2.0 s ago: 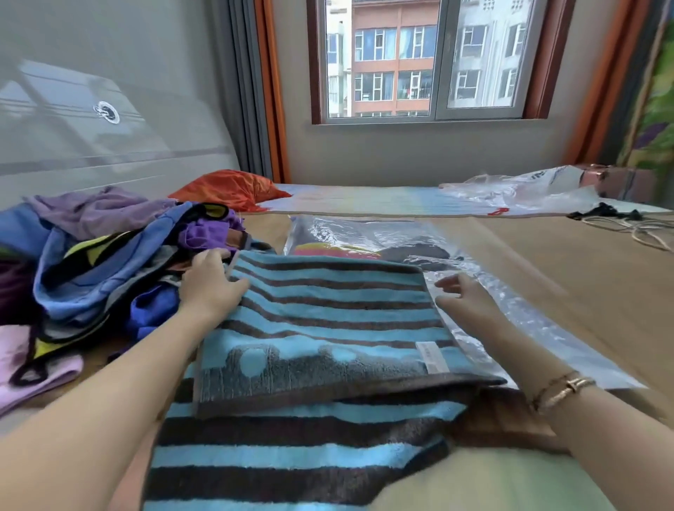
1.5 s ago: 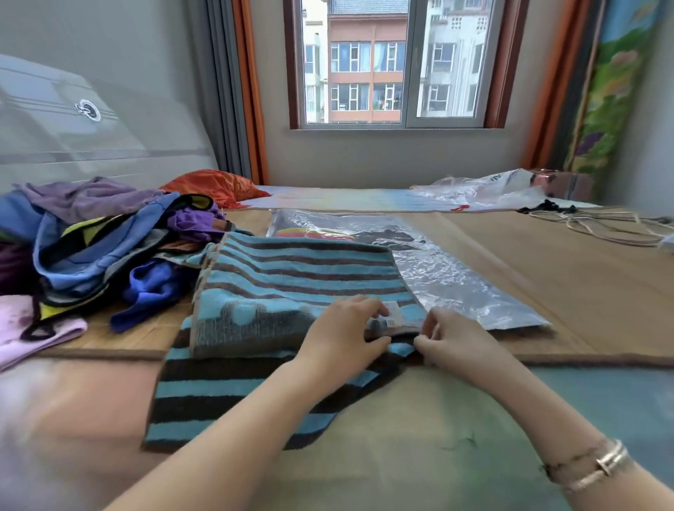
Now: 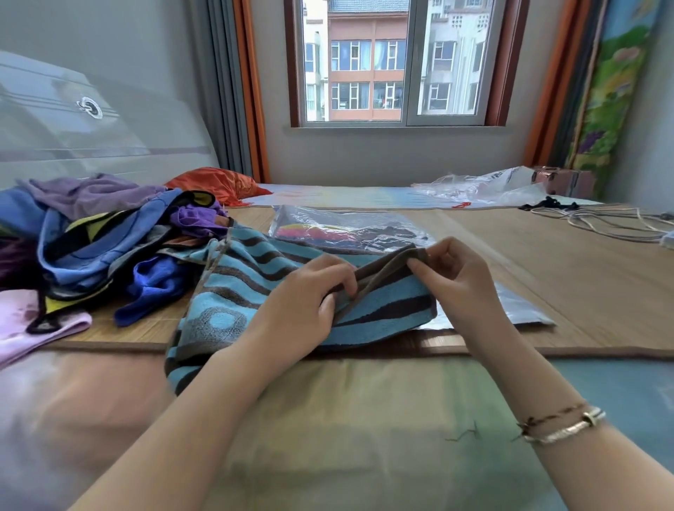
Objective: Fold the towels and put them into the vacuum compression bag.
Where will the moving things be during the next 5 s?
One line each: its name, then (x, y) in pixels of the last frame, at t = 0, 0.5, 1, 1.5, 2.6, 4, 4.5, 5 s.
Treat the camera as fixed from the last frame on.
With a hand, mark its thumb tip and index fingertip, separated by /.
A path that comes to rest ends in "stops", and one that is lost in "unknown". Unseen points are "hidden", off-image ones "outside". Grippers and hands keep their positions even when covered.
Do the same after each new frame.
blue and brown striped towel: (305, 295) (325, 292) (321, 188) (338, 304) (345, 320) (333, 293) (340, 299) (332, 292)
left hand: (333, 293)/(356, 291) (265, 291)/(258, 303) outside (211, 233)/(180, 224) (277, 258)/(284, 249) (235, 253)/(240, 248) (254, 263)/(253, 243) (346, 294)/(338, 275)
right hand: (409, 261)/(428, 264) (418, 227)/(422, 219) outside (416, 164)/(418, 159) (374, 272)/(371, 251) (406, 253)/(408, 256) (383, 269)/(397, 258) (404, 276)/(415, 284)

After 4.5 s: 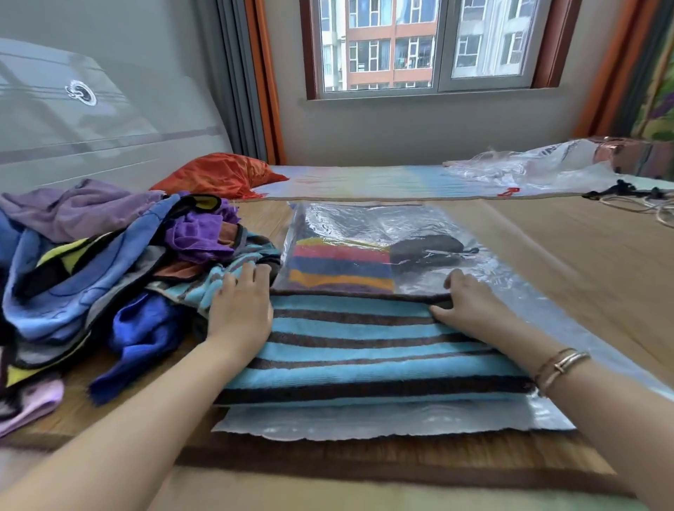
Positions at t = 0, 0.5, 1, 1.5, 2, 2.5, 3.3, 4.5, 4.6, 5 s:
blue and brown striped towel: (374, 348) (367, 349) (443, 375) (376, 385) (378, 383) (504, 502) outside outside outside outside
clear vacuum compression bag: (411, 284) (411, 284) (411, 284) (411, 284) (411, 284) (411, 284) (430, 326) (451, 329) (453, 335) (464, 328)
left hand: (265, 301)/(263, 275) (385, 357)/(372, 321) (464, 348)/(452, 323) (311, 322)/(312, 345) (344, 366)/(332, 367) (449, 377)/(459, 336) (385, 493)/(377, 414) (334, 373)/(346, 366) (323, 374)/(367, 383) (355, 418)/(378, 312)
right hand: (429, 306)/(447, 288) (463, 329)/(479, 338) (532, 268)/(543, 272) (320, 331)/(332, 344) (343, 361)/(350, 320) (487, 376)/(423, 288) (515, 449)/(467, 403) (519, 498)/(494, 473) (517, 496)/(498, 479) outside/(526, 470)

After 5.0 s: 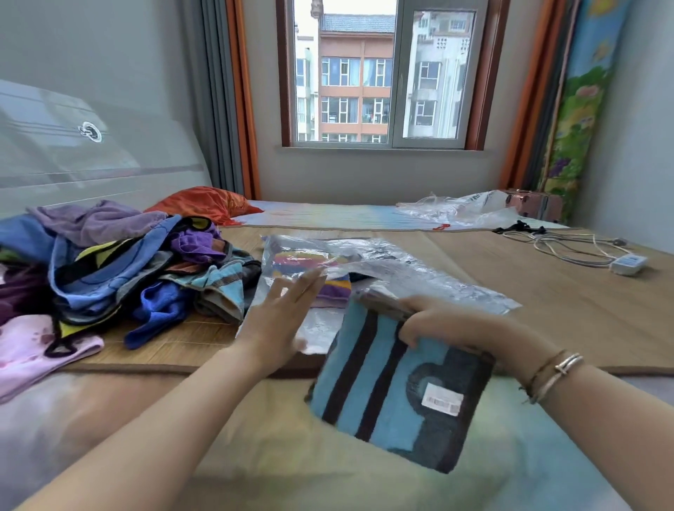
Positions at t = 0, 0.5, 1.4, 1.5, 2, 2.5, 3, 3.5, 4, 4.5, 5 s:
blue and brown striped towel: (398, 379) (362, 353) (381, 303) (391, 303) (395, 296) (390, 288) (382, 273) (378, 277) (378, 277) hidden hidden
blue and brown striped towel: (219, 284) (219, 284) (219, 284) (219, 284) (219, 284) (219, 284) (219, 284) (219, 284) (219, 284) (204, 280) (214, 266)
clear vacuum compression bag: (369, 279) (389, 273) (377, 303) (378, 302) (387, 310) (381, 309) (377, 299) (371, 299) (358, 294) (338, 288) (338, 288)
left hand: (310, 335)/(323, 269) (314, 302)/(311, 246) (289, 306)/(338, 264) (306, 306)/(348, 279) (339, 284)/(376, 236) (326, 283)/(368, 248) (310, 265)/(358, 230) (312, 281)/(354, 242) (280, 328)/(311, 326) (102, 341)/(120, 320) (145, 328)/(153, 301)
right hand: (410, 345)/(389, 334) (375, 329)/(362, 279) (376, 277)/(372, 275) (390, 273)/(383, 266) (399, 278)/(395, 263) (378, 308)/(374, 278) (384, 290)/(385, 272) (365, 300)/(365, 286) (328, 332)/(338, 340) (193, 307)/(199, 284) (226, 246)/(212, 242)

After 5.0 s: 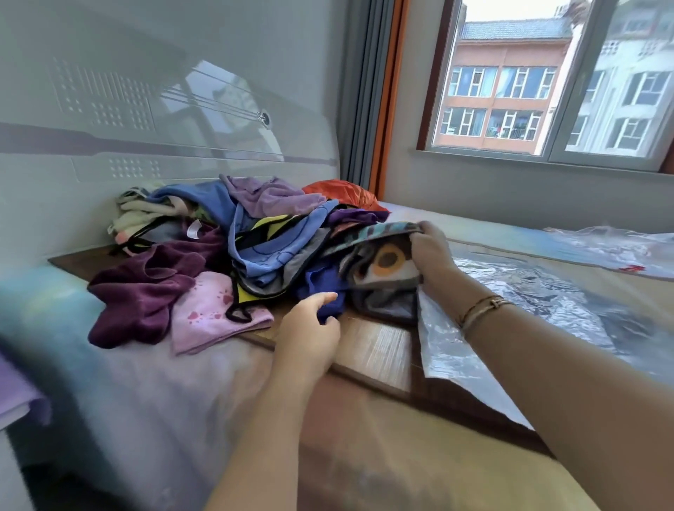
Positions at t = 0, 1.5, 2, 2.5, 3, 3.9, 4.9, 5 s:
blue and brown striped towel: (377, 261) (346, 362) (297, 353) (327, 334) (495, 227) (463, 307) (452, 311) (447, 283)
left hand: (327, 316)/(335, 288) (354, 262)/(356, 240) (269, 218)/(263, 238) (304, 220)/(308, 219) outside (384, 147)/(401, 106) (362, 169)/(362, 171) (371, 141)/(369, 140)
right hand: (414, 242)/(401, 234) (443, 272)/(439, 282) (391, 285)/(385, 283) (429, 191)/(408, 206) outside outside (604, 211)/(605, 213) (582, 179)/(580, 179)

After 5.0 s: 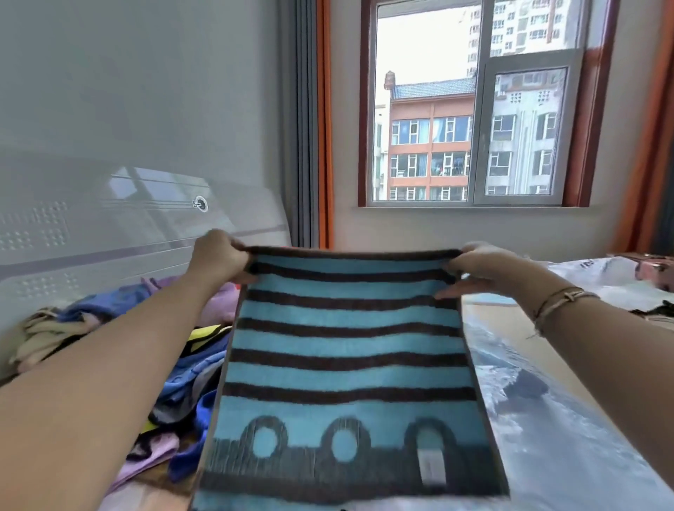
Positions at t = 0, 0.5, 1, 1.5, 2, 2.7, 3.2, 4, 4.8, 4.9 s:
blue and brown striped towel: (353, 374) (365, 291) (361, 412) (361, 403) (364, 455) (371, 463) outside (385, 408) (392, 399) (389, 399)
left hand: (254, 261)/(254, 259) (242, 291)/(250, 279) (252, 427)/(240, 438) (246, 399)/(245, 409) (230, 471)/(206, 483) (214, 426)/(238, 412) (240, 399)/(251, 392) (201, 223)/(189, 216) (297, 282)/(302, 280) (293, 297)/(301, 294)
right hand: (439, 272)/(440, 270) (473, 296)/(491, 290) (465, 432)/(489, 453) (482, 407)/(494, 417) (517, 472)/(542, 476) (534, 428)/(508, 433) outside (585, 207)/(579, 222) (465, 290)/(466, 288) (465, 301)/(468, 300)

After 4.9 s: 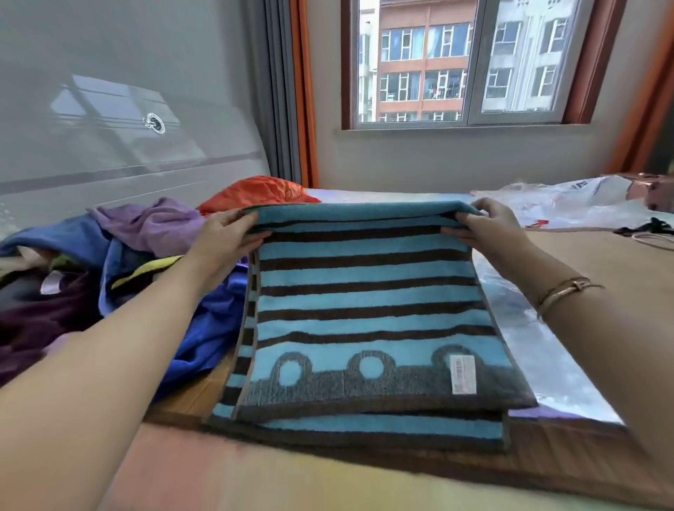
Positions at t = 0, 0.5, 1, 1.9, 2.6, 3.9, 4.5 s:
blue and brown striped towel: (369, 321) (346, 417) (345, 429) (405, 385) (342, 381) (416, 414) outside
clear vacuum compression bag: (532, 337) (532, 337) (532, 337) (532, 337) (532, 337) (532, 337) (426, 304)
left hand: (256, 216)/(266, 213) (217, 321)/(204, 362) (234, 415)/(206, 429) (286, 358)/(264, 334) (304, 319)/(310, 334) (381, 317)/(372, 307) (431, 442)/(426, 426)
right hand: (456, 215)/(460, 213) (480, 365)/(481, 378) (473, 394)/(509, 413) (520, 364)/(507, 360) (372, 295)/(378, 296) (430, 366)/(415, 342) (602, 478)/(549, 438)

